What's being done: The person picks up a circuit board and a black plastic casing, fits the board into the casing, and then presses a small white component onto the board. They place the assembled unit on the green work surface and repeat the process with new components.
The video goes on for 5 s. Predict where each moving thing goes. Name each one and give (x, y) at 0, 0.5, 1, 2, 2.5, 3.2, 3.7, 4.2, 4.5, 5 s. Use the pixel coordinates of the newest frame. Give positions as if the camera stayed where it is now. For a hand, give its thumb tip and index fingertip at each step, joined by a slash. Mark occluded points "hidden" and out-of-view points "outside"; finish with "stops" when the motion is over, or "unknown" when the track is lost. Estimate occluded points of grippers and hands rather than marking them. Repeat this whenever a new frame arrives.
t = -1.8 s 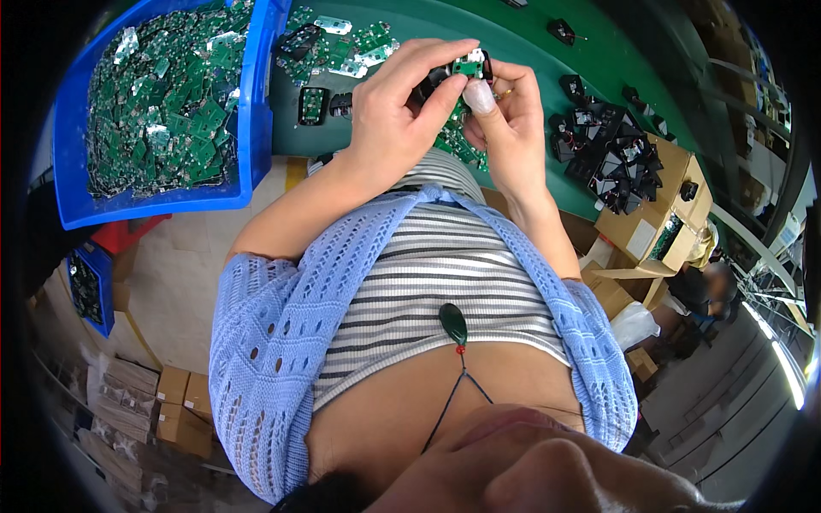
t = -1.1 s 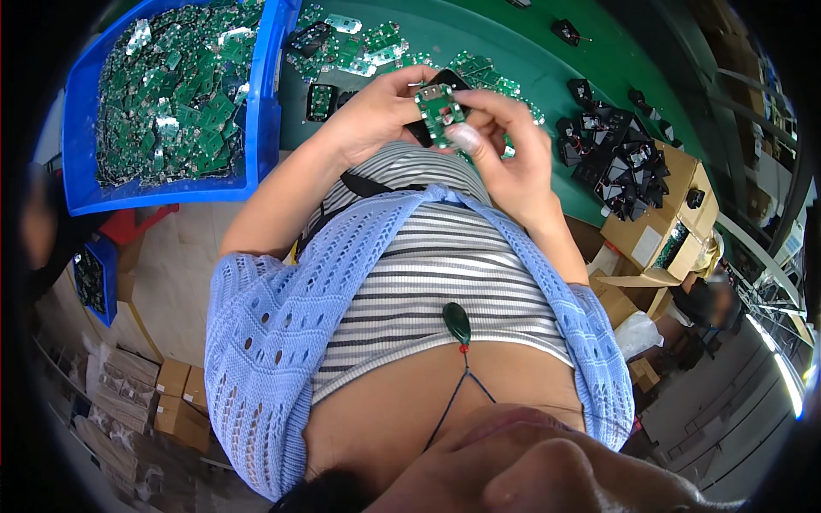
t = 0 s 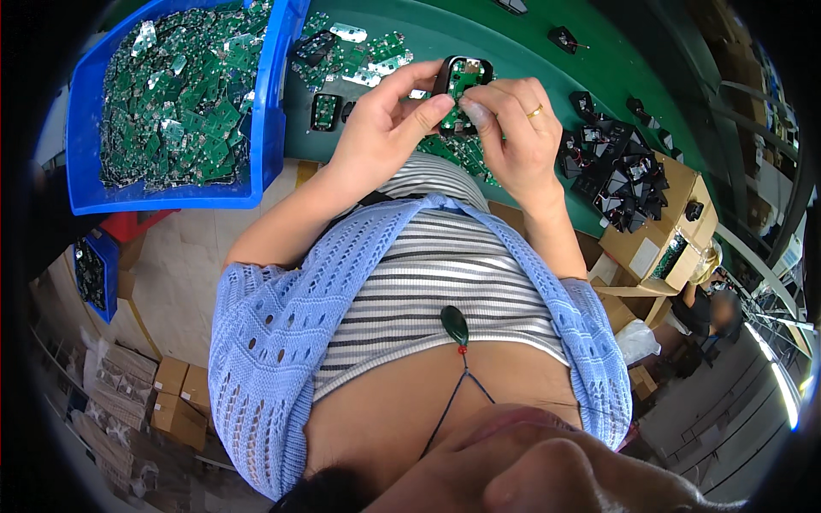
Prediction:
black plastic casing: (462, 94) (457, 89) (458, 57) hidden hidden hidden hidden hidden hidden hidden
green circuit board: (464, 94) (458, 88) (458, 56) hidden hidden hidden hidden hidden hidden hidden
black plastic casing: (512, 5) (512, 5) (512, 5) (470, 41) (427, 82) (451, 105) (444, 118) (445, 110) (459, 107) (469, 101)
green circuit board: hidden hidden hidden hidden hidden (462, 84) (465, 89) (469, 89) (470, 91) (476, 95)
left hand: (450, 102)/(450, 66) (447, 95)/(443, 64) (446, 61)/(442, 47) (457, 43)/(457, 51) (420, 85)/(421, 80) (443, 85)/(441, 70) (461, 98)/(458, 92) (450, 88)/(451, 78) (456, 98)/(455, 76) (443, 96)/(454, 71)
right hand: (469, 102)/(474, 94) (470, 109)/(501, 59) (457, 68)/(463, 56) (483, 46)/(483, 31) (498, 75)/(492, 60) (477, 103)/(505, 88) (472, 106)/(487, 82) (500, 97)/(513, 84) (495, 98)/(507, 94) (505, 106)/(519, 108)

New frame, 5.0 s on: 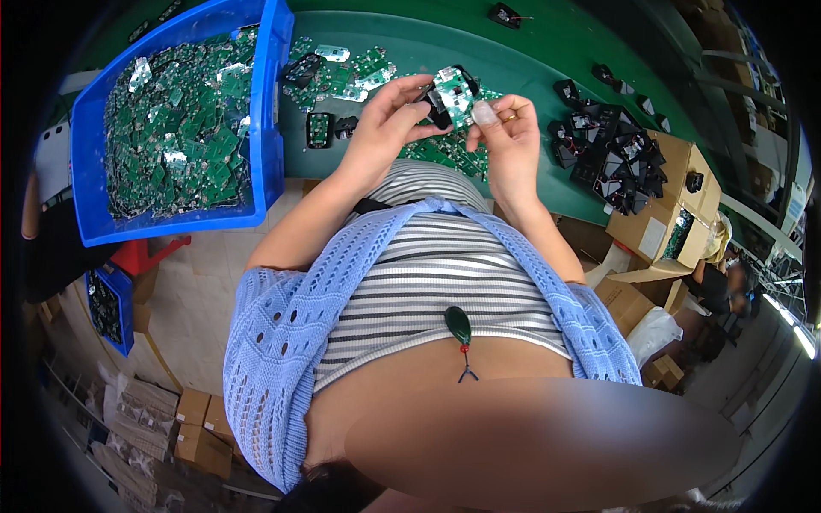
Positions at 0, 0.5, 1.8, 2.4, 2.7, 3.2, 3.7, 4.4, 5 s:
black plastic casing: (445, 100) (429, 105) (427, 93) (428, 87) (428, 87) (431, 85) (432, 79) (417, 88) (424, 99)
green circuit board: (455, 97) (442, 102) (444, 108) (441, 81) (443, 80) (443, 77) (443, 72) (426, 115) (438, 108)
left hand: (424, 102)/(432, 77) (435, 105)/(428, 87) (444, 97)/(445, 89) (436, 95)/(429, 59) (434, 94)/(435, 54) (437, 89)/(431, 54) (434, 86)/(428, 52) (434, 91)/(417, 92) (428, 98)/(431, 91)
right hand: (485, 104)/(498, 103) (457, 113)/(473, 88) (455, 99)/(459, 91) (461, 102)/(468, 93) (461, 105)/(466, 94) (457, 105)/(486, 62) (452, 88)/(464, 68) (450, 130)/(440, 118) (447, 115)/(451, 99)

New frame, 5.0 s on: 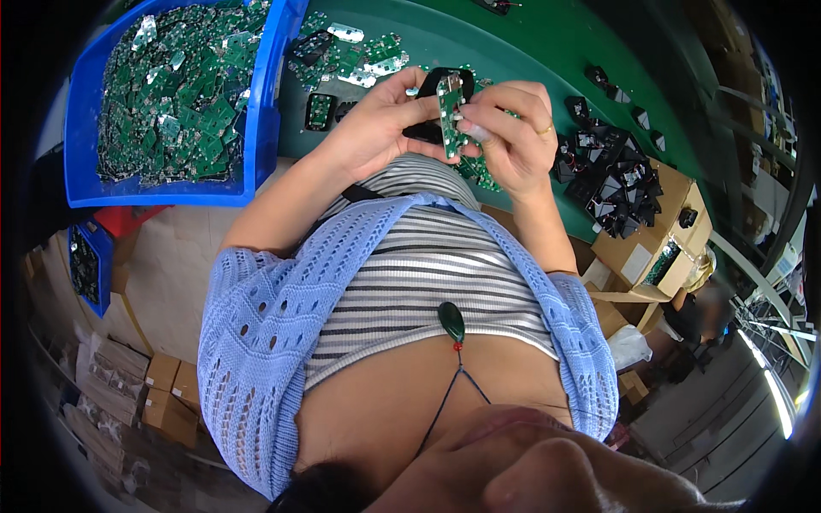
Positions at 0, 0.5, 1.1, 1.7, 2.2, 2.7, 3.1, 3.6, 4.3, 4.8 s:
black plastic casing: (439, 103) (439, 78) (443, 70) (440, 63) (447, 45) outside hidden hidden hidden hidden
green circuit board: (450, 113) (428, 121) (451, 82) (448, 63) (450, 44) outside hidden hidden hidden hidden
black plastic casing: (494, 4) (494, 4) (494, 4) (494, 4) (494, 4) outside (478, 5) (430, 88) (439, 95) (439, 93)
left hand: (441, 98)/(445, 91) (445, 86)/(423, 73) (436, 72)/(429, 59) (444, 74)/(431, 56) (448, 55)/(436, 37) outside outside (428, 86)/(429, 86) (437, 84)/(431, 81) (438, 82)/(431, 76)
right hand: (458, 121)/(466, 106) (444, 126)/(447, 109) (473, 90)/(472, 80) (472, 89)/(459, 70) (468, 66)/(462, 47) (480, 1)/(493, 0) (503, 1)/outside (470, 109)/(476, 89) (497, 109)/(488, 86) (488, 108)/(486, 86)

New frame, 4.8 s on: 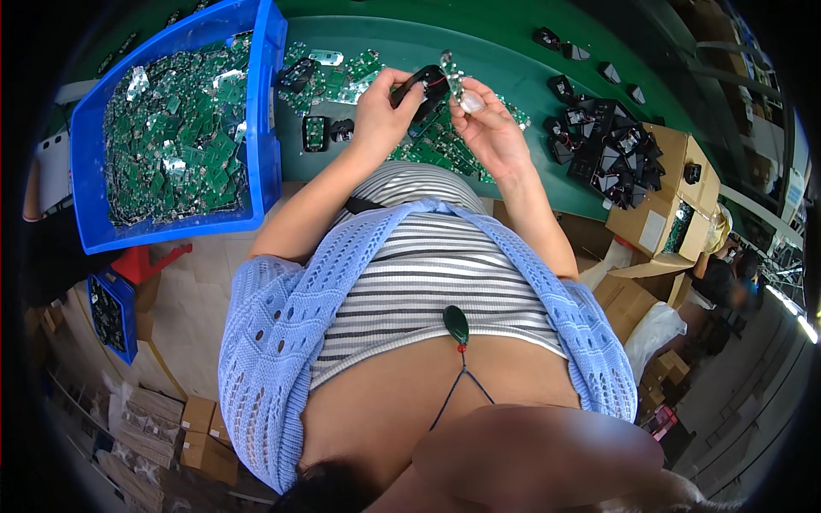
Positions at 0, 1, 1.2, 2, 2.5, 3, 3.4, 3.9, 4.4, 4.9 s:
black plastic casing: (422, 95) (423, 95) (422, 92) (423, 93) (420, 92) (422, 96) (425, 92) (425, 93) (407, 108) (450, 89)
green circuit board: (453, 80) (442, 83) (441, 84) (428, 89) (428, 82) (431, 83) (430, 80) (437, 81) (434, 98) (443, 119)
left hand: (420, 86)/(413, 82) (436, 96)/(444, 84) (441, 93)/(442, 84) (430, 83)/(432, 52) (430, 84)/(434, 53) (433, 87)/(442, 53) (433, 87)/(435, 52) (435, 88)/(437, 54) (416, 100)/(417, 72) (449, 101)/(446, 74)
right hand: (471, 100)/(465, 81) (463, 98)/(467, 93) (462, 100)/(465, 95) (458, 103)/(463, 95) (457, 103)/(461, 93) (457, 109)/(455, 93) (451, 113)/(489, 54) (458, 86)/(468, 65) (465, 109)/(481, 84) (459, 136)/(457, 121)

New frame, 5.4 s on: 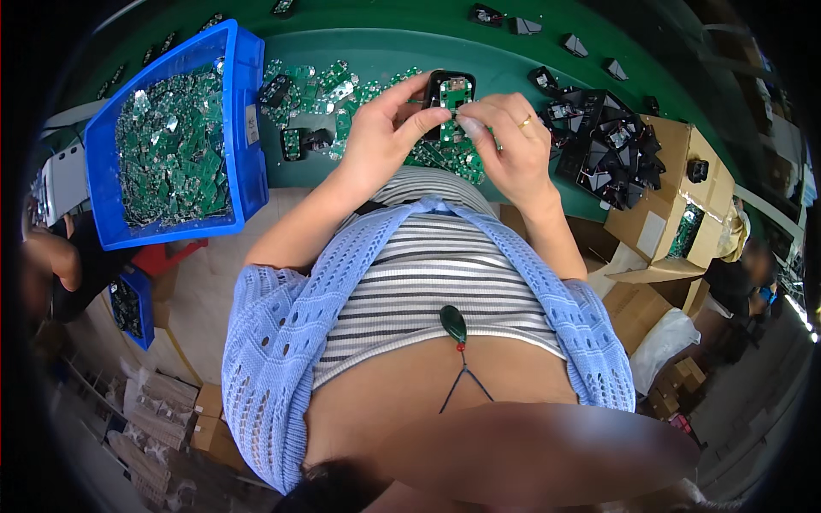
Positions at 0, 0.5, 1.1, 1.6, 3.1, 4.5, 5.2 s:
black plastic casing: (449, 103) (463, 62) (406, 9) (381, 12) stops
green circuit board: (453, 105) (465, 58) (407, 7) (381, 11) stops
black plastic casing: (485, 15) (485, 15) (473, 23) (451, 69) (461, 118) (474, 118) (474, 128)
green circuit board: hidden hidden hidden hidden (508, 115) (492, 137) (487, 142)
left hand: (446, 112)/(439, 77) (455, 85)/(443, 62) (404, 6)/(397, 9) (448, 52)/(449, 57) (462, 112)/(459, 100) (480, 130)/(494, 120) (488, 132)/(487, 116)
right hand: (469, 116)/(470, 110) (466, 91)/(468, 79) (487, 23)/(489, 20) (470, 64)/(463, 48) (526, 135)/(539, 117) (505, 133)/(512, 130) (497, 142)/(504, 130)

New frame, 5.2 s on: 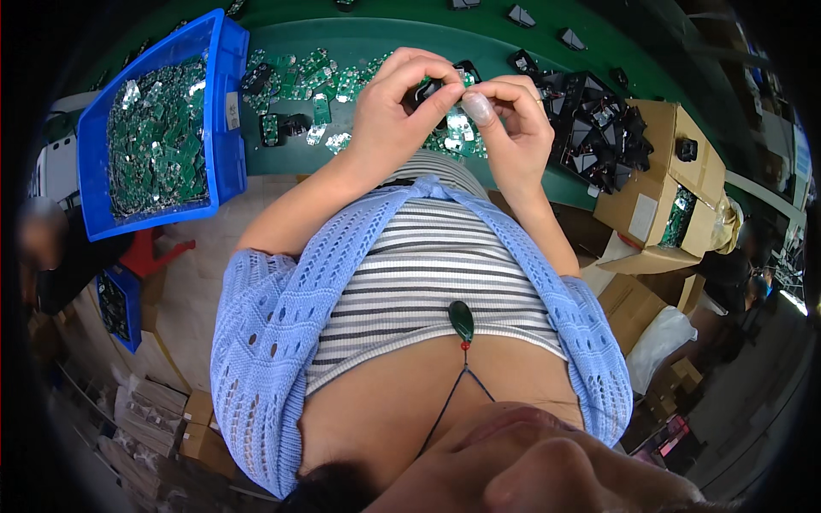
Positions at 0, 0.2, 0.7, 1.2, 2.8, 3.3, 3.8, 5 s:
black plastic casing: (443, 87) (447, 89) (444, 89) (435, 76) (441, 79) (441, 76) stops
green circuit board: (457, 103) (455, 92) (468, 95) (444, 74) (455, 76) (452, 73) (450, 70) (439, 72)
left hand: (458, 92)/(457, 77) (456, 90)/(455, 56) (433, 68)/(457, 65) (441, 79)/(451, 48) (450, 85)/(464, 46) (453, 85)/(463, 44) (449, 79)/(456, 41) (420, 69)/(417, 66)
right hand: (467, 101)/(474, 89) (476, 93)/(483, 85) (476, 97)/(487, 93) (468, 94)/(478, 88) (460, 97)/(481, 98) (452, 96)/(477, 91) (459, 79)/(477, 55) (452, 76)/(457, 68)

